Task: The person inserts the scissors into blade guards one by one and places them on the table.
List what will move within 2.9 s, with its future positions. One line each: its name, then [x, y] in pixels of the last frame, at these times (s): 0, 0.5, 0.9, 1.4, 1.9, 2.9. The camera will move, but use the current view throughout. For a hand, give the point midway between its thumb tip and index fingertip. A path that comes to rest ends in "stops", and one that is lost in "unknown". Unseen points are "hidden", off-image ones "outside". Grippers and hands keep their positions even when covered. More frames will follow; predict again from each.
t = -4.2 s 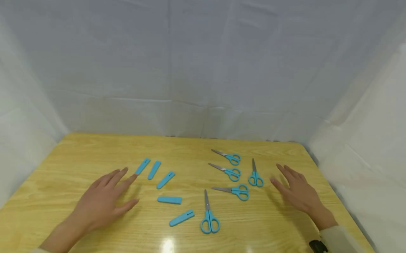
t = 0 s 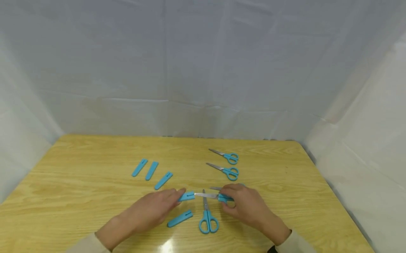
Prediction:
blue-handled scissors: [219, 197] [217, 200] [212, 203] [211, 202] [211, 204] [211, 211]
blue blade guard: [184, 197] [185, 201] [190, 204] [191, 204] [194, 205] [196, 211]
left hand: [178, 195] [179, 199] [183, 205] [185, 206] [185, 207] [188, 209]
right hand: [214, 196] [213, 198] [205, 201] [203, 201] [202, 201] [200, 209]

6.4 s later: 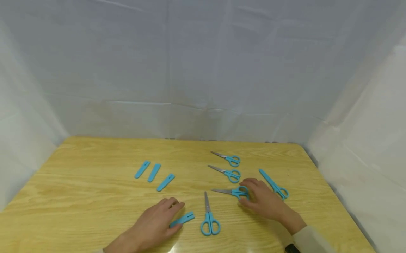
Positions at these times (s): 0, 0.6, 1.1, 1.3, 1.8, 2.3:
blue blade guard: [182, 220] [183, 219] [181, 216] [180, 216] [178, 206] [183, 193]
left hand: [179, 212] [177, 216] [175, 216] [174, 216] [173, 205] [178, 194]

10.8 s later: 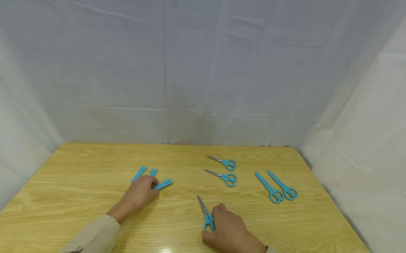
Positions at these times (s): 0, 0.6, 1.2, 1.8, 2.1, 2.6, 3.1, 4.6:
blue-handled scissors: [207, 217] [220, 205] [221, 196] [217, 199] [213, 202] [210, 205] [208, 209] [226, 192]
blue blade guard: [162, 185] [164, 186] [177, 192] [178, 198] [182, 204] [187, 206] [189, 210] [210, 189]
left hand: [155, 186] [158, 187] [170, 194] [171, 199] [175, 203] [181, 206] [183, 210] [189, 192]
right hand: [204, 222] [217, 206] [216, 195] [212, 199] [209, 200] [205, 202] [203, 207] [218, 191]

